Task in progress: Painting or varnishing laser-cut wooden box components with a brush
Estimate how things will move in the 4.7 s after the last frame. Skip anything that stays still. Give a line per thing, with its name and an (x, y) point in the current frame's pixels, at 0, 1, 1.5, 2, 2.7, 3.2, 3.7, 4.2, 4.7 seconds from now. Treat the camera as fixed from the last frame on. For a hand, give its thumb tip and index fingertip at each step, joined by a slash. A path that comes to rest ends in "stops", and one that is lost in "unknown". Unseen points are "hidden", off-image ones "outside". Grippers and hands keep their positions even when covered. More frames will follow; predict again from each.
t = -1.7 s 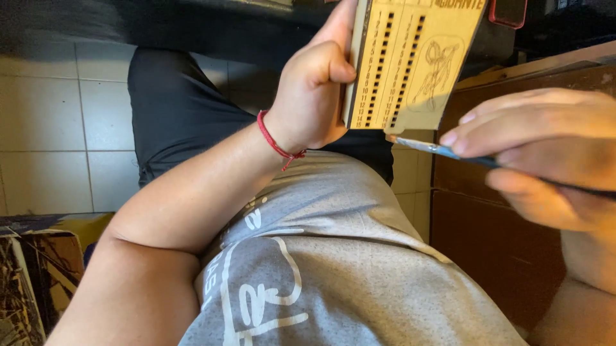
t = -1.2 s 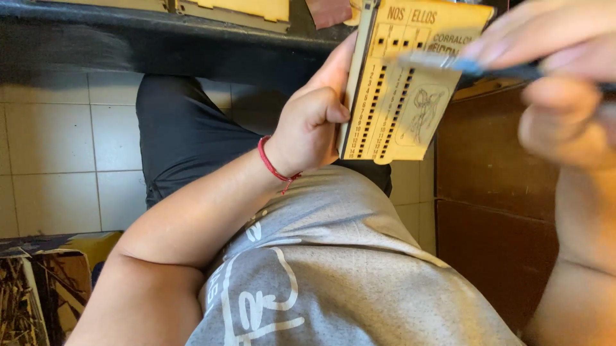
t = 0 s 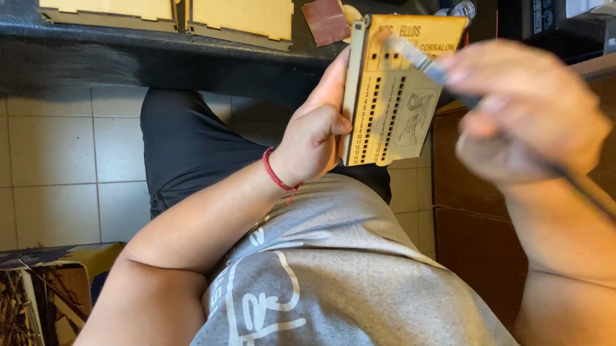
engraved wooden scorekeeper box: (398, 88) (394, 73) (393, 67) (393, 62) (392, 71) (386, 69) (378, 78) (382, 78) (378, 74)
flat paintbrush with dark handle: (505, 125) (531, 154) (528, 148) (482, 181) (536, 150) (492, 190) (509, 164) (498, 217) (539, 190)
left hand: (346, 126)/(373, 42) (359, 132)/(361, 40) (375, 130)/(362, 48) (376, 128)/(365, 50) (374, 130)/(364, 55) (372, 127)/(355, 57) (327, 83)/(339, 39) (322, 74)/(345, 33) (321, 74)/(344, 27)
right hand: (463, 133)/(483, 109) (501, 147)/(528, 139) (514, 140)/(533, 131) (494, 151)/(514, 151) (510, 141)/(523, 143) (482, 174)/(493, 168) (493, 165)/(509, 169) (496, 207)/(510, 205) (536, 196)/(552, 191)

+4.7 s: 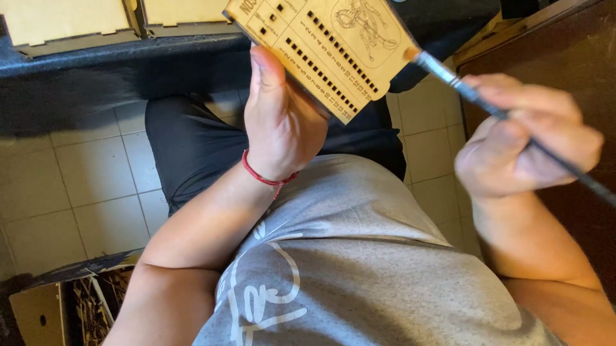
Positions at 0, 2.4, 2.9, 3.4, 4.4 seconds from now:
engraved wooden scorekeeper box: (325, 40) (342, 30) (347, 22) (350, 31) (358, 51)
flat paintbrush with dark handle: (515, 127) (553, 50) (485, 107) outside (438, 77)
left hand: (255, 56)/(285, 2) (280, 15)/outside (287, 5)/outside (287, 21)/outside (349, 81)/(316, 19)
right hand: (511, 135)/(533, 125) (583, 23)/(576, 17) (462, 139)/(449, 106) outside (462, 54)/(444, 60)

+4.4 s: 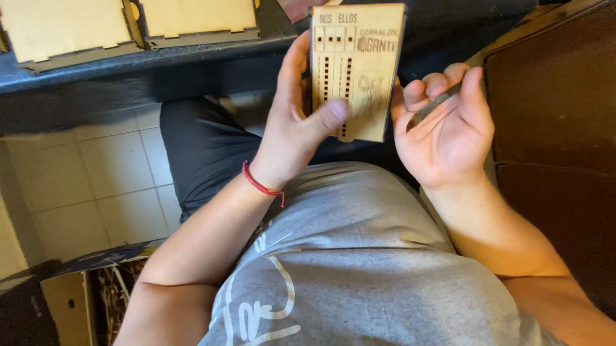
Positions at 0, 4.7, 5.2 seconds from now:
engraved wooden scorekeeper box: (355, 71) (339, 73) (302, 80)
flat paintbrush with dark handle: (445, 98) hidden (426, 86)
left hand: (342, 109)/(311, 34) (329, 136)/(330, 32) (309, 147)/(293, 46)

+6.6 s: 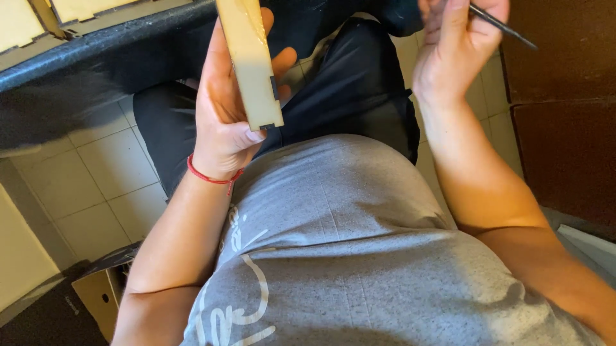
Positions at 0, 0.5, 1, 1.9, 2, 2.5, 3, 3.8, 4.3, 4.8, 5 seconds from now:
engraved wooden scorekeeper box: (250, 54) (250, 59) (249, 61) (251, 55) (263, 53) (272, 44) (271, 37) (271, 48) (272, 57) (272, 59) (293, 83)
flat paintbrush with dark handle: (472, 8) (452, 15) (434, 23) (491, 30) (510, 20) (454, 90) (417, 115) (425, 164) (428, 164) (455, 161) outside
left hand: (258, 139)/(236, 12) (255, 139)/(233, 12) (250, 138)/(232, 13) (255, 138)/(229, 15) (266, 141)/(239, 9) (274, 151)/(246, 14) (276, 146)/(247, 10) (269, 151)/(250, 11) (268, 156)/(242, 10) (259, 176)/(246, 17) (263, 196)/(267, 29)

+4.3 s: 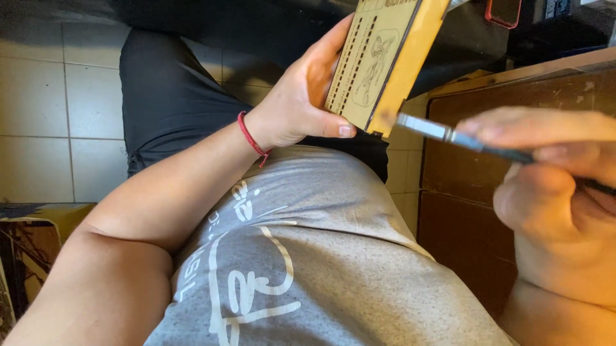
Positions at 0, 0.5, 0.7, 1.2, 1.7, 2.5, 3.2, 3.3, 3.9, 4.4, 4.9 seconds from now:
engraved wooden scorekeeper box: (385, 58) (393, 58) (407, 81) (405, 87) (402, 94) (403, 96) (407, 96) (408, 97) (405, 93) (408, 102) (410, 104)
flat paintbrush with dark handle: (525, 159) (526, 166) outside outside (615, 153) (596, 190) (569, 218) (540, 231) (560, 198) outside outside
left hand: (347, 130)/(364, 14) (343, 143)/(367, 20) (346, 159)/(386, 37) (348, 161)/(388, 39) (346, 166)/(392, 47) (350, 168)/(387, 48) (355, 170)/(390, 47) (355, 171)/(390, 48) (356, 170)/(389, 44) (354, 176)/(393, 52) (355, 174)/(397, 54)
right hand: (558, 187)/(546, 152) (544, 182)/(534, 162) outside/(605, 43) outside/(578, 129) (601, 189)/outside (559, 196)/(577, 156) (524, 223)/(536, 178) (504, 220)/(490, 192) (529, 175)/(505, 152) outside outside

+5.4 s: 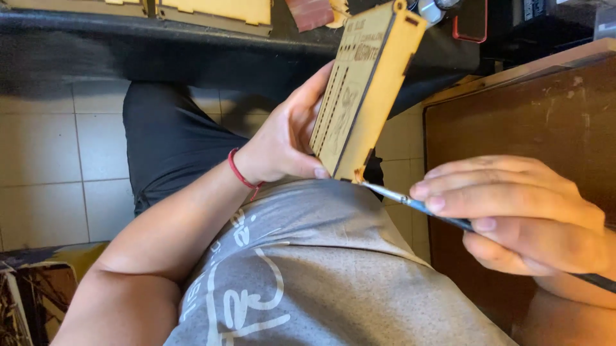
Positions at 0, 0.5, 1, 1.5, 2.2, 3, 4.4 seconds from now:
engraved wooden scorekeeper box: (366, 94) (367, 87) (369, 84) (368, 85) (338, 85) (368, 101) (342, 104)
flat paintbrush with dark handle: (486, 231) (518, 168) (481, 208) (492, 188) (559, 101) (451, 118) hidden
left hand: (323, 173)/(344, 60) (332, 167)/(342, 53) (338, 165)/(341, 52) (336, 166)/(344, 49) (306, 163)/(332, 63) (346, 174)/(334, 52) (327, 125)/(326, 88)
right hand: (466, 236)/(465, 222) (511, 169)/(509, 146) (457, 217)/(434, 182) (515, 203)/(502, 184) (597, 123)/(563, 108) (408, 139)/(431, 116) unknown

